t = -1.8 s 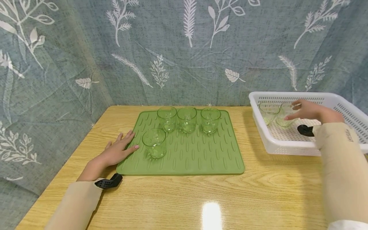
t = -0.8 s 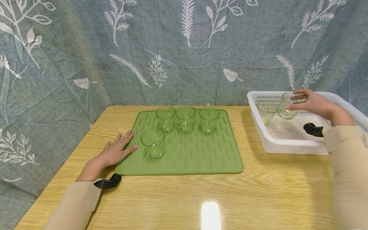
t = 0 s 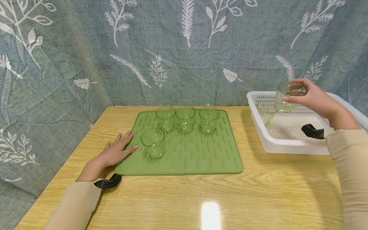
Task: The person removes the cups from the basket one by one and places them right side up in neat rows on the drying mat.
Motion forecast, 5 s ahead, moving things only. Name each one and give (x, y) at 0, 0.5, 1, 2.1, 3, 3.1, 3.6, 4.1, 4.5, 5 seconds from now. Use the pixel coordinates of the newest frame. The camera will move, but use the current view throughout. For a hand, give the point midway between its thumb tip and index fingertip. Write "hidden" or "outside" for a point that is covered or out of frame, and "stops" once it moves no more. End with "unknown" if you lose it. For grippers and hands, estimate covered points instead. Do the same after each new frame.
green-tinted glass cup: (288, 97) (278, 95) (267, 95) (224, 112) (199, 132) (196, 134) (188, 140) (186, 142) stops
right hand: (275, 90) (264, 87) (251, 87) (211, 108) (186, 126) (184, 129) (176, 135) (174, 137) stops

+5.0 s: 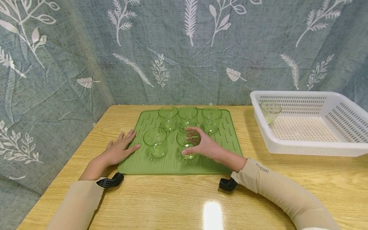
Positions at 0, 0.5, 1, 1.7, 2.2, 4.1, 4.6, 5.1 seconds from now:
right hand: (178, 139) (177, 139) (181, 139) (190, 129) (198, 122) (262, 81) (263, 91) (258, 104)

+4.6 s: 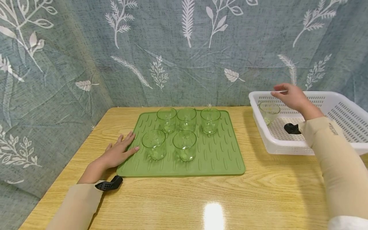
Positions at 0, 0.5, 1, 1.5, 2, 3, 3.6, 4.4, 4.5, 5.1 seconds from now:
green-tinted glass cup: (269, 114) (269, 114) (268, 112) (267, 110) (270, 102) (279, 88) (272, 87) (257, 95) (254, 98) (237, 116)
right hand: (262, 91) (256, 105) (259, 111) (258, 107) (261, 97) (263, 83) (255, 82) (242, 90) (239, 92) (223, 112)

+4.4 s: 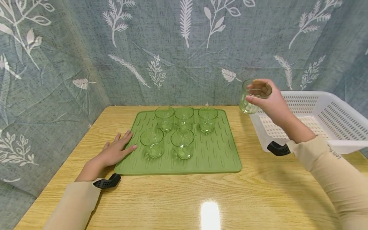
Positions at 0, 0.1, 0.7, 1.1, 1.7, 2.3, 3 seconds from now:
green-tinted glass cup: (254, 96) (250, 99) (234, 116) (225, 128) (215, 142) (212, 145) hidden
right hand: (239, 90) (236, 93) (220, 112) (210, 125) (201, 137) (199, 140) unknown

